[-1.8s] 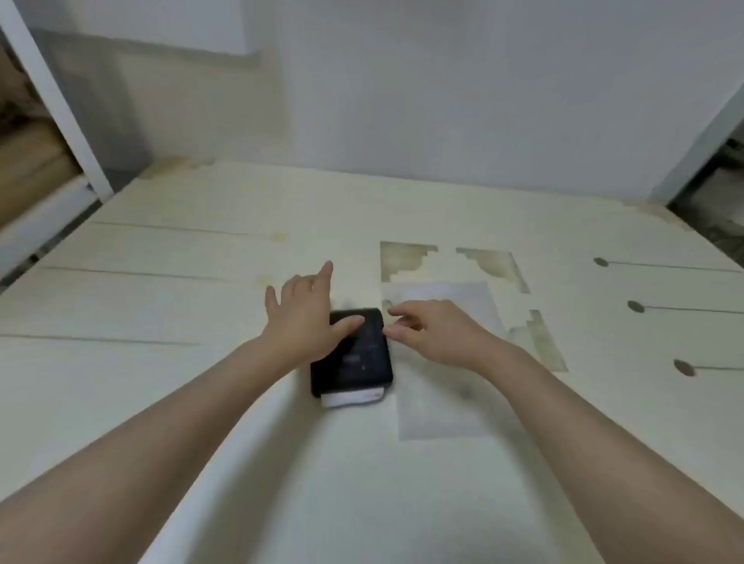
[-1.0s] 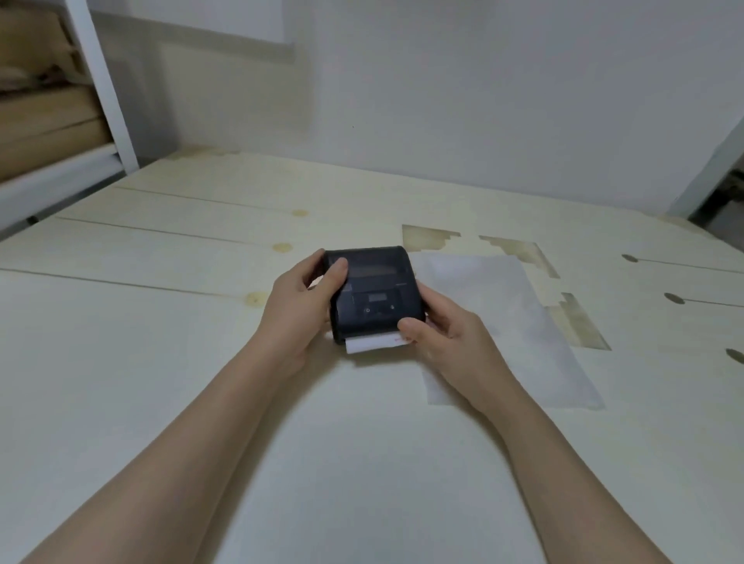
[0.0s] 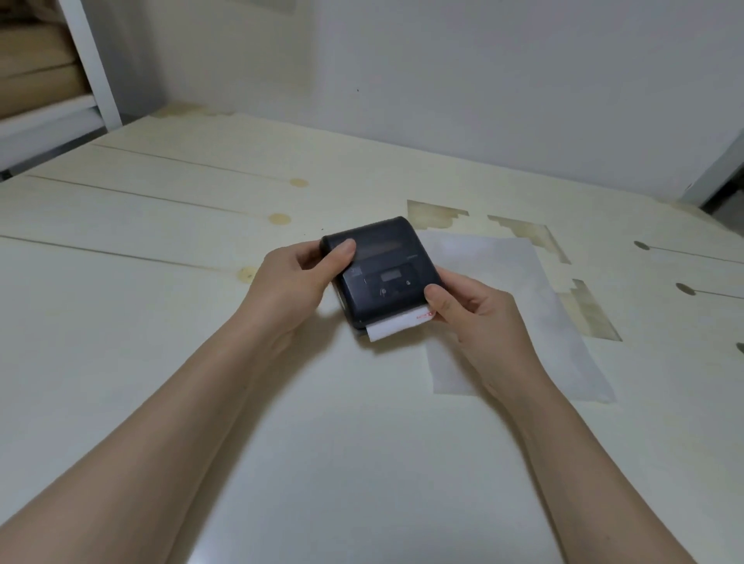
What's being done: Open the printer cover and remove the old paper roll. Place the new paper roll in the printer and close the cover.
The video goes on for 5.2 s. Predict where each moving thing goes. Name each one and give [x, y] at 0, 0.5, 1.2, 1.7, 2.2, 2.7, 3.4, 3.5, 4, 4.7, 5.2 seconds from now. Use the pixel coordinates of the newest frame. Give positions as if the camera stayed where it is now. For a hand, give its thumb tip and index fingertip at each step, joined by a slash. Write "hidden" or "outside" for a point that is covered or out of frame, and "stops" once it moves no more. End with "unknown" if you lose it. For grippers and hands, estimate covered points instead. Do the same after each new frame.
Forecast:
black portable printer: [380, 273] [385, 283] [380, 279] [373, 258] [370, 262] stops
short white paper slip: [399, 323] [406, 334] [385, 307] [382, 299] [388, 300] [452, 278] [658, 374] [661, 369] [727, 393] stops
translucent white bag: [517, 312] [517, 312] [517, 312] [517, 312] [517, 312] [517, 312] [517, 312] [517, 312] [517, 297] [550, 292] [564, 315]
left hand: [353, 240]/[360, 251] [389, 330]/[382, 258] [367, 225]/[319, 192] [347, 140]/[336, 215] [351, 156]/[348, 213] [355, 194]/[296, 197] [565, 377]/[549, 325] [564, 400]/[556, 365] [554, 358]/[549, 332] [578, 321]/[565, 325] [529, 332]/[517, 347]
right hand: [431, 288]/[419, 263] [429, 302]/[416, 287] [415, 315]/[422, 267] [391, 342]/[395, 279] [413, 306]/[392, 301] [484, 288]/[464, 290] [624, 372]/[645, 358] [636, 376]/[629, 356] [593, 350]/[590, 348] [649, 341]/[638, 343] [697, 355]/[672, 344]

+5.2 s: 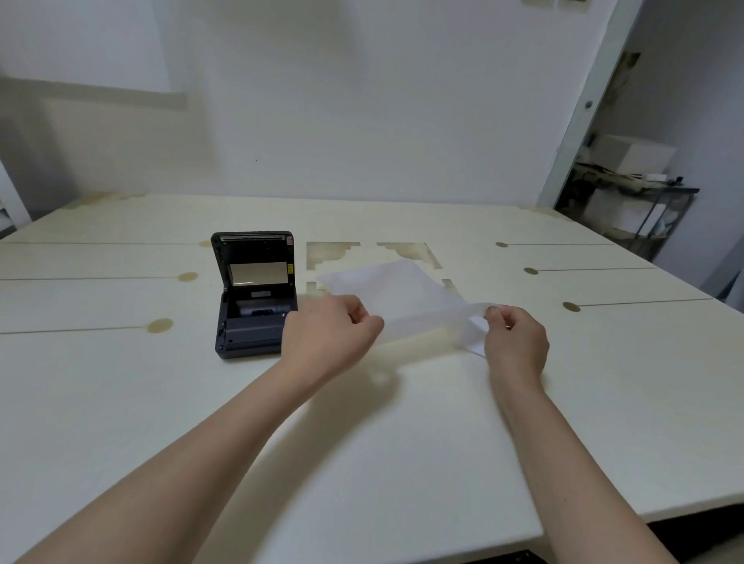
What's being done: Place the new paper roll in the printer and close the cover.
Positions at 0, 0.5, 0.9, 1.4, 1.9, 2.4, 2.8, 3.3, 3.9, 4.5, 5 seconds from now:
translucent white bag: [398, 302] [397, 331] [407, 331] [401, 318] [370, 288] [367, 289] [368, 291] [356, 287] [352, 308] stops
white paper roll: hidden hidden hidden hidden [421, 326] [411, 333] [413, 340] [428, 330] [384, 290] [372, 296] [371, 300]
left hand: [367, 318]/[365, 332] [359, 269]/[329, 267] [368, 259]/[373, 268] [361, 230]/[364, 229] [398, 315]/[405, 301] [388, 333]/[415, 325] [399, 319]/[409, 329] [397, 327]/[402, 308] [331, 269]/[357, 265] [355, 293]/[356, 272] [358, 293]/[358, 277]
right hand: [501, 312]/[490, 309] [433, 296]/[449, 280] [426, 269]/[450, 266] [424, 263]/[435, 284] [434, 270]/[438, 260] [390, 351]/[414, 287] [393, 355]/[411, 288] [423, 342]/[437, 315] [404, 296]/[397, 276] [380, 302]/[376, 290] [384, 302]/[382, 299]

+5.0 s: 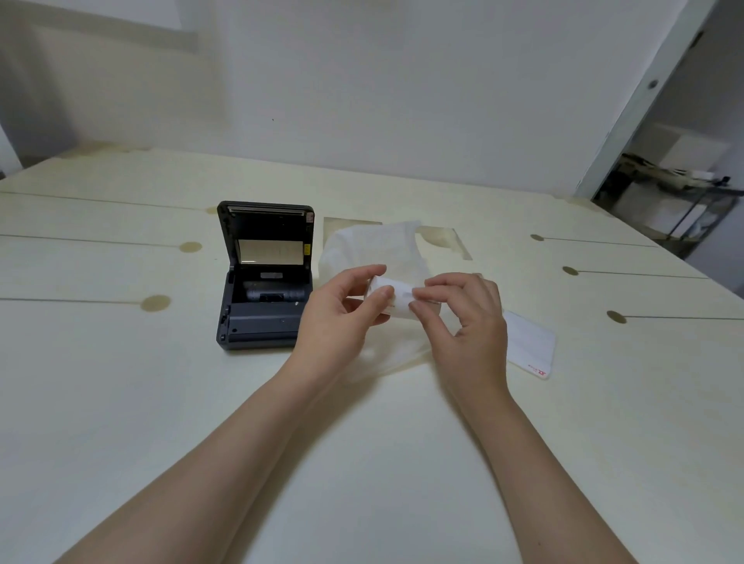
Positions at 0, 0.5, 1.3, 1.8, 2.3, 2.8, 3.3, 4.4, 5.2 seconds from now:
white paper roll: [402, 298] [372, 275] [377, 283] [359, 285] [313, 302] [299, 293] [268, 274] [266, 287] [276, 289]
small white seal sticker: [408, 298] [425, 301] [423, 334] hidden hidden hidden [410, 328] stops
left hand: [387, 288]/[389, 268] [346, 263]/[345, 250] [350, 271]/[353, 259] [329, 261]/[337, 253] [297, 277]/[298, 246] [288, 297]/[275, 227] [246, 284]/[244, 254] [264, 311]/[257, 283] [269, 338]/[258, 302]
right hand: [417, 301]/[415, 297] [421, 301]/[422, 314] [428, 321]/[435, 322] [360, 298]/[357, 261] [322, 305]/[320, 278] [309, 295]/[303, 260] [277, 282]/[279, 261] [294, 288]/[285, 281] [296, 298]/[289, 298]

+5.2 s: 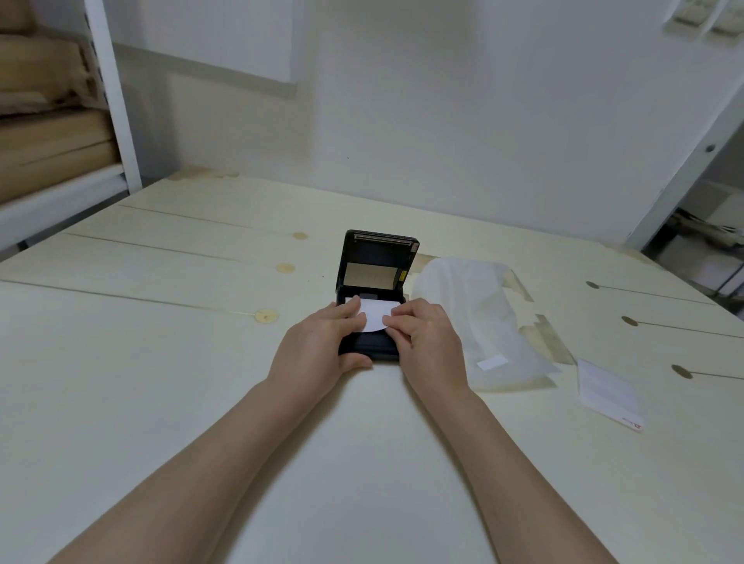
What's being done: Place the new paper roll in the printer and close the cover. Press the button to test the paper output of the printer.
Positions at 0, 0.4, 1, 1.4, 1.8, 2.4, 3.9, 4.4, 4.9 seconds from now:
black portable printer: [374, 298] [374, 298] [374, 298] [374, 298] [374, 298] [374, 298] [377, 321] [378, 324] [380, 315]
white paper roll: [374, 314] [375, 316] [374, 321] [376, 326] [376, 328] [377, 334] [379, 359] stops
left hand: [369, 358]/[359, 324] [369, 366]/[370, 328] [362, 355]/[371, 340] [360, 355]/[367, 351] [346, 359]/[359, 355] [364, 337]/[369, 335] [345, 363]/[355, 319] [338, 351]/[361, 322] [359, 331]/[343, 297]
right hand: [391, 324]/[383, 323] [392, 333]/[387, 333] [395, 350]/[387, 347] [395, 359]/[389, 359] [396, 364]/[391, 363] [414, 323]/[402, 336] [406, 341]/[403, 316] [414, 337]/[404, 325] [403, 299]/[410, 279]

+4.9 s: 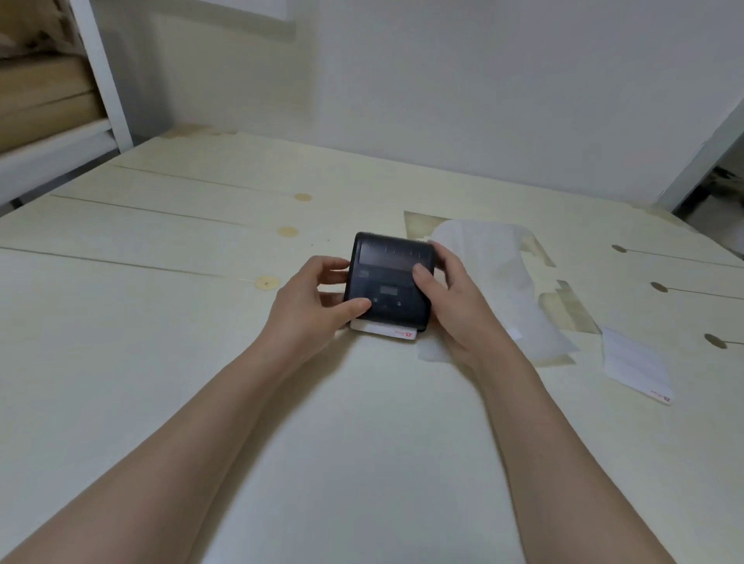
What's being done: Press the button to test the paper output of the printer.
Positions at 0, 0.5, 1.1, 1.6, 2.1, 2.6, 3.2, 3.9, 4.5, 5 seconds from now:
black portable printer: [389, 281] [391, 279] [395, 286] [377, 308] [397, 267] [405, 270] [367, 270] [376, 268] [376, 271] [367, 265]
white paper roll: [384, 330] [384, 323] [381, 330] [315, 320] [363, 218] [368, 222] [332, 295] [376, 315] [374, 321] [366, 316]
left hand: [366, 299]/[348, 262] [361, 271]/[360, 276] [363, 279]/[363, 278] [358, 250]/[336, 242] [356, 254]/[350, 233] [365, 258]/[358, 241] [316, 234]/[317, 225] [360, 281]/[340, 236] [360, 289]/[343, 234] [353, 285]/[331, 226]
right hand: [414, 264]/[422, 242] [437, 243]/[425, 235] [450, 250]/[433, 250] [430, 228]/[390, 230] [468, 243]/[428, 244] [480, 246]/[436, 247] [400, 250]/[406, 259] [411, 252]/[388, 245] [411, 257]/[395, 243] [405, 255]/[387, 236]

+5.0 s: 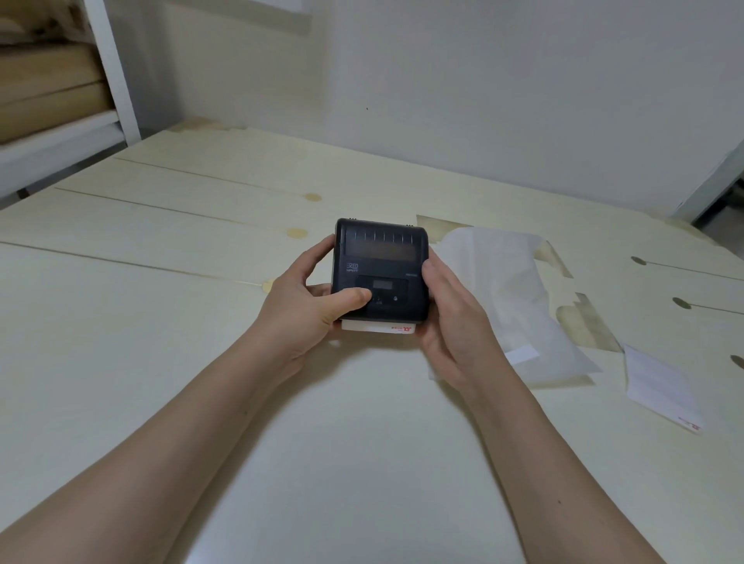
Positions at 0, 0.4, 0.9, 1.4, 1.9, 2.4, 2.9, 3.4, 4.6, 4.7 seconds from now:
left hand: [366, 294]/[345, 230] [364, 292]/[340, 230] [363, 291]/[341, 228] [362, 292]/[341, 231] [369, 293]/[346, 234] [361, 276]/[348, 235] stops
right hand: [421, 264]/[402, 241] [414, 270]/[399, 243] [411, 272]/[400, 244] [408, 280]/[399, 245] [403, 286]/[402, 246] [399, 296]/[406, 246] stops

